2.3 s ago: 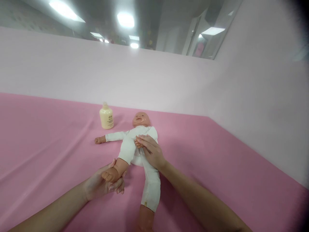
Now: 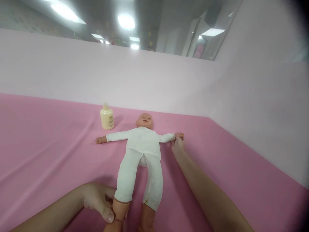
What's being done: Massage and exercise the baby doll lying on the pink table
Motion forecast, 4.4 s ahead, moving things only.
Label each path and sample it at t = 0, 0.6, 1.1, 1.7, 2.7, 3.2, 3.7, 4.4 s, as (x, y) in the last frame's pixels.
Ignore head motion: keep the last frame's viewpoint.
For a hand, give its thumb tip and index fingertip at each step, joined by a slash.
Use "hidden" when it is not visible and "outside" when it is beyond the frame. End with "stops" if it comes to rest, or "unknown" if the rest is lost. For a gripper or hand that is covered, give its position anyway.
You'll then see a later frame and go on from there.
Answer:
left hand: (110, 218)/(125, 216) (103, 229)/outside unknown
right hand: (176, 134)/(180, 132) (174, 132)/(174, 131) (164, 130)/(166, 124) (148, 143)/(143, 135) (166, 134)/(174, 130) unknown

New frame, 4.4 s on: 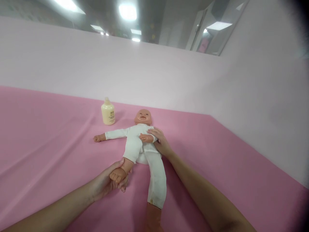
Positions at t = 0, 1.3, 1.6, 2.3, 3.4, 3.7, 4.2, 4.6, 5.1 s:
left hand: (124, 158)/(125, 176) (112, 210)/(125, 208) (115, 161)/(118, 185) (120, 157)/(125, 173) stops
right hand: (154, 140)/(147, 132) (177, 128)/(179, 126) (165, 124)/(167, 118) (144, 141)/(138, 137) stops

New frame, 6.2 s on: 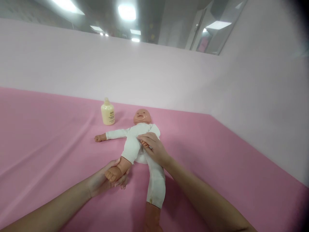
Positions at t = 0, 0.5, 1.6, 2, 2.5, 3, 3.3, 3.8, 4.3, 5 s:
left hand: (120, 156)/(125, 174) (119, 157)/(125, 175) (113, 213)/(123, 212) (115, 209)/(124, 210) (116, 160)/(120, 180) (118, 151)/(123, 166) (118, 151)/(123, 167) (114, 180)/(122, 198) (114, 216)/(123, 210) (102, 194)/(115, 206)

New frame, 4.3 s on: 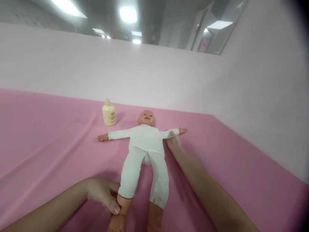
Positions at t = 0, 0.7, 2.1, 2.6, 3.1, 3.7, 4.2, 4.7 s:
left hand: (115, 215)/(124, 210) (104, 193)/(117, 206) (111, 199)/(125, 204) (115, 210)/(126, 205) (113, 206)/(125, 203) (120, 155)/(124, 170) unknown

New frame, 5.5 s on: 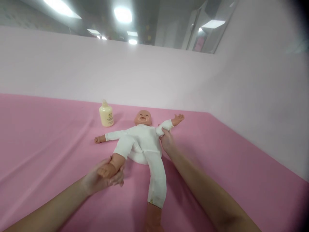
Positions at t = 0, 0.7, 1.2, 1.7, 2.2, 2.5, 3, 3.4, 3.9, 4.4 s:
left hand: (115, 153)/(120, 169) (122, 164)/(128, 174) (128, 194)/(138, 174) (137, 187)/(139, 163) (138, 186)/(145, 153) (184, 123)/(179, 114) (185, 126)/(183, 131) (180, 124)/(181, 130) (180, 125)/(179, 130) (181, 126)/(177, 132)
right hand: (162, 128)/(162, 123) (153, 139)/(145, 131) (164, 130)/(164, 126) (167, 129)/(168, 128) (177, 130)/(179, 128) (178, 127)/(179, 129) (176, 126)/(176, 127) (177, 126)/(176, 127) (176, 126)/(174, 125) (178, 126)/(174, 126)

